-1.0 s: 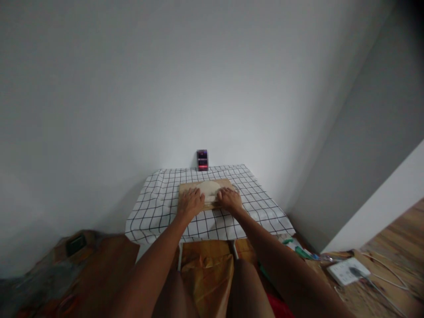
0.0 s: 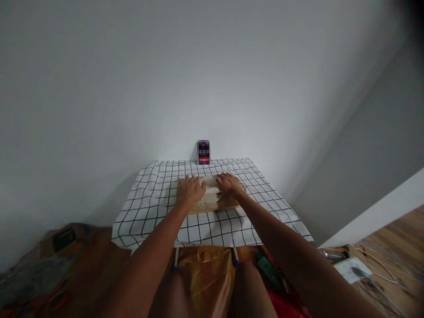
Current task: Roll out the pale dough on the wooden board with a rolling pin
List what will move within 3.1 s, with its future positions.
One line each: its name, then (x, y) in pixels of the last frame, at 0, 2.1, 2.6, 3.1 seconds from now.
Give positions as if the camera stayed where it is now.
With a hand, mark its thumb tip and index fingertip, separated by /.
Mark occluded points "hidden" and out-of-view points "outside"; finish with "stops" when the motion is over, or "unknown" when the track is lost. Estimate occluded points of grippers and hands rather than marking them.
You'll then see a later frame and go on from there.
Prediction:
left hand: (204, 182)/(200, 180) (201, 170)/(197, 175) (210, 185)/(207, 186) (206, 178)/(206, 178)
right hand: (218, 179)/(217, 180) (208, 166)/(210, 173) (220, 180)/(218, 179) (224, 177)/(225, 179)

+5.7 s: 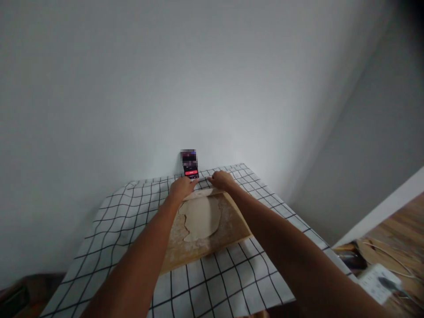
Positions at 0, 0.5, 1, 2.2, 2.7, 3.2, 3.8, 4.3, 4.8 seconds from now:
wooden rolling pin: (201, 193) (206, 200) (206, 234) (203, 196) (206, 204) (204, 237) (204, 204) (203, 198) (201, 194)
left hand: (198, 179)/(192, 190) (193, 195)/(192, 192) (196, 235)/(195, 217) (196, 180)/(192, 182) (193, 200)/(195, 197) (191, 249)/(193, 224) (193, 199)/(190, 200) unknown
right hand: (207, 177)/(214, 179) (217, 190)/(218, 192) unknown

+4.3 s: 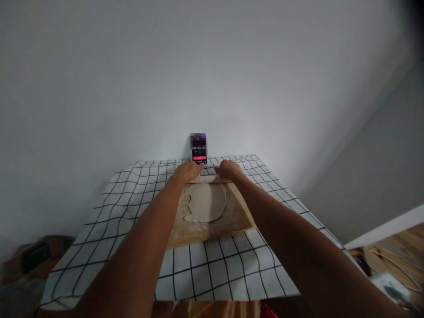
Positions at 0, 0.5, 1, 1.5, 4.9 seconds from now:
wooden rolling pin: (209, 184) (207, 180) (209, 189) (233, 180) (250, 167)

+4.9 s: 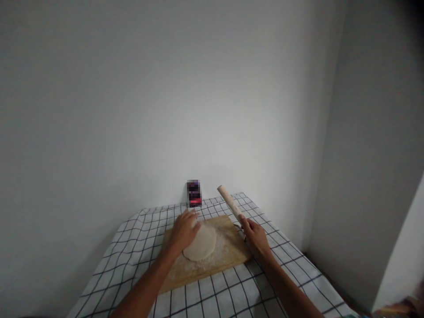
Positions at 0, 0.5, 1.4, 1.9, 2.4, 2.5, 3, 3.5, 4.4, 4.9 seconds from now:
wooden rolling pin: (233, 207) (212, 224) (207, 249) (206, 246) (208, 255) (210, 263) (206, 244) (207, 241) (207, 241) (210, 257)
left hand: (200, 225)/(200, 220) (179, 215)/(184, 208) (192, 243)/(194, 230) (192, 246)/(194, 232) (195, 255)/(196, 237) (196, 256)/(197, 238) (189, 242)/(190, 232) (191, 236)/(191, 225) (193, 242)/(192, 230) (197, 257)/(196, 241)
right hand: (241, 215)/(241, 231) (223, 227)/(235, 239) (223, 234)/(217, 231) (223, 239)/(218, 235) (223, 246)/(218, 238) (222, 246)/(217, 237) (220, 227)/(223, 230) (219, 227)/(215, 223) (223, 237)/(219, 232) (223, 249)/(219, 235)

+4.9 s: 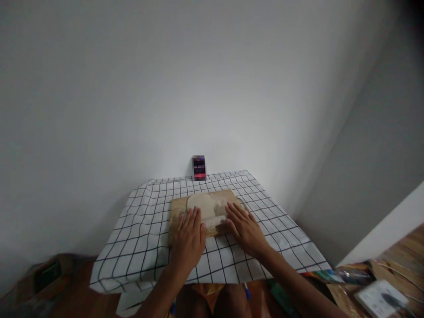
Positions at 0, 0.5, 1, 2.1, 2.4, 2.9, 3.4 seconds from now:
wooden rolling pin: (213, 222) (203, 204) (206, 204) (212, 215) (204, 202) (206, 204) (207, 200)
left hand: (201, 221)/(200, 208) (191, 194)/(189, 192) (196, 197)/(194, 192) (203, 216)/(202, 202) (194, 193)/(192, 191) (197, 195)/(194, 190) (199, 199)/(195, 192)
right hand: (225, 216)/(221, 205) (211, 188)/(209, 188) (215, 192)/(212, 191) (223, 213)/(218, 202) (209, 187)/(208, 187) (212, 188)/(211, 191) (217, 195)/(214, 194)

